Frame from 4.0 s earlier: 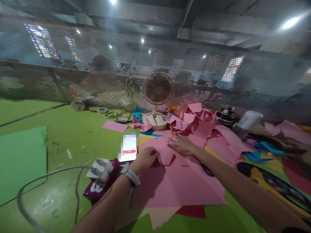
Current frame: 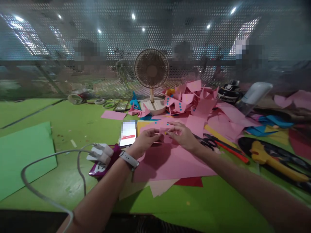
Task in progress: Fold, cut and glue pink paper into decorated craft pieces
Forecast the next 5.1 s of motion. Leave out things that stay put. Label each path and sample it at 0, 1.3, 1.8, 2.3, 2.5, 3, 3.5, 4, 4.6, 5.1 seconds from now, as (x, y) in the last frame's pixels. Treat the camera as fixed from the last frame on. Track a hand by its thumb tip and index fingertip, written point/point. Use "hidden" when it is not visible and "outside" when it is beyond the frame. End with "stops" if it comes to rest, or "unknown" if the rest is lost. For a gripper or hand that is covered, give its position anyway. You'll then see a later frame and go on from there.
left hand: (164, 135)/(163, 134) (168, 137)/(168, 135) (168, 137)/(169, 135) (168, 136)/(169, 136) (168, 137)/(168, 136) (169, 137)/(169, 138) (168, 136)/(168, 136) (170, 137)/(171, 134) stops
right hand: (168, 133)/(168, 134) (170, 132)/(169, 133) (170, 132)/(171, 133) (172, 132)/(171, 134) (173, 133)/(171, 133) (173, 133)/(173, 135) (173, 130)/(172, 132) (173, 129)/(171, 132) (172, 131)/(171, 133) (173, 132)/(171, 133)

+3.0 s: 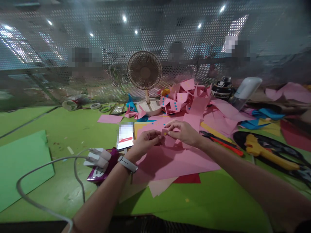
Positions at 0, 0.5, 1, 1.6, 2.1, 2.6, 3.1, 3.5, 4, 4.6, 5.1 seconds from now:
left hand: (165, 137)/(165, 138) (164, 136)/(164, 136) (166, 137)/(167, 134) (166, 137)/(167, 135) (166, 138)/(167, 135) (167, 138)/(168, 137) (167, 138)/(168, 137) (167, 137)/(168, 137) (164, 136)/(164, 136) (165, 136)/(161, 143) (165, 136)/(161, 144)
right hand: (169, 133)/(169, 135) (169, 130)/(168, 132) (169, 129)/(167, 132) (168, 131)/(167, 133) (169, 132)/(167, 133) (170, 133)/(169, 134) (170, 133)/(169, 134) (170, 133)/(168, 132) (173, 127)/(172, 127) (170, 134)/(169, 136) (170, 133)/(170, 135)

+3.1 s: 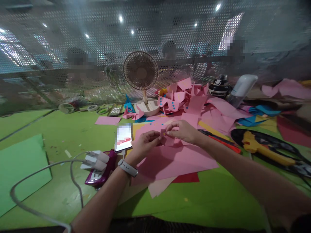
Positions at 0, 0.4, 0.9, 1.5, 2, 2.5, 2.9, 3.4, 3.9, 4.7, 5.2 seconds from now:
yellow hot glue gun: (257, 146) (257, 146) (257, 146) (257, 146) (257, 146) (257, 146) (257, 146) (257, 146) (238, 143) (188, 134) (181, 140)
left hand: (165, 138)/(166, 137) (164, 137)/(165, 137) (162, 136)/(162, 136) (163, 136)/(159, 144) (163, 136)/(159, 144) (161, 135)/(156, 142) (158, 134)/(154, 139) (157, 140)/(156, 139) (158, 143)/(154, 144) (158, 141)/(155, 143) (159, 140)/(158, 142)
right hand: (168, 133)/(167, 134) (168, 133)/(166, 132) (171, 127)/(170, 127) (167, 134)/(167, 136) (167, 133)/(168, 135) (173, 118)/(171, 117) (215, 96)/(210, 96) (269, 153)/(261, 144) unknown

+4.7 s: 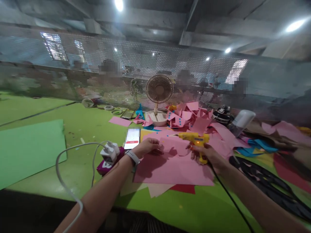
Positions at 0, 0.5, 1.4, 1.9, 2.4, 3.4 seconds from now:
yellow hot glue gun: (196, 140) (188, 147) (187, 147) (187, 147) (187, 147) hidden
right hand: (193, 147)/(189, 148) (182, 156)/(184, 159) (181, 155)/(184, 157) (181, 155)/(183, 156) (181, 155)/(184, 158) unknown

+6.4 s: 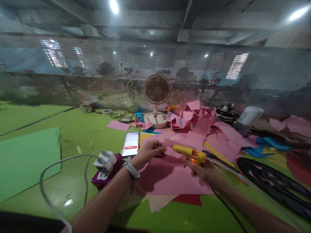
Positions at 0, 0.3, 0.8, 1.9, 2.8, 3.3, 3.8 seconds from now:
right hand: (187, 161)/(186, 161) (186, 162)/(188, 166) (184, 166)/(183, 161) unknown

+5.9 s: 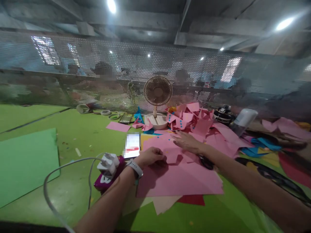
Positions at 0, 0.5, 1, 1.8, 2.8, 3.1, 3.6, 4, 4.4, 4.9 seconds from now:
folded pink paper strip: (174, 155) (173, 155) (175, 154) (177, 161) (175, 155) (175, 155) (176, 161) (177, 163) (177, 163) (173, 160)
left hand: (170, 158)/(164, 158) (168, 159)/(165, 159) (170, 156)/(165, 157) (173, 164)/(167, 165) (172, 148)/(172, 150) (172, 148)/(171, 151) (174, 156)/(172, 157) (172, 159)/(172, 160) (171, 159)/(173, 161) (166, 159)/(162, 162)
right hand: (174, 143)/(171, 135) (164, 143)/(162, 138) (181, 129)/(168, 135) (174, 146)/(174, 147) (174, 146)/(174, 147) (173, 148)/(173, 148) (176, 156)/(174, 157) (177, 157)/(174, 157) (176, 158)/(174, 158) (178, 159)/(177, 160)

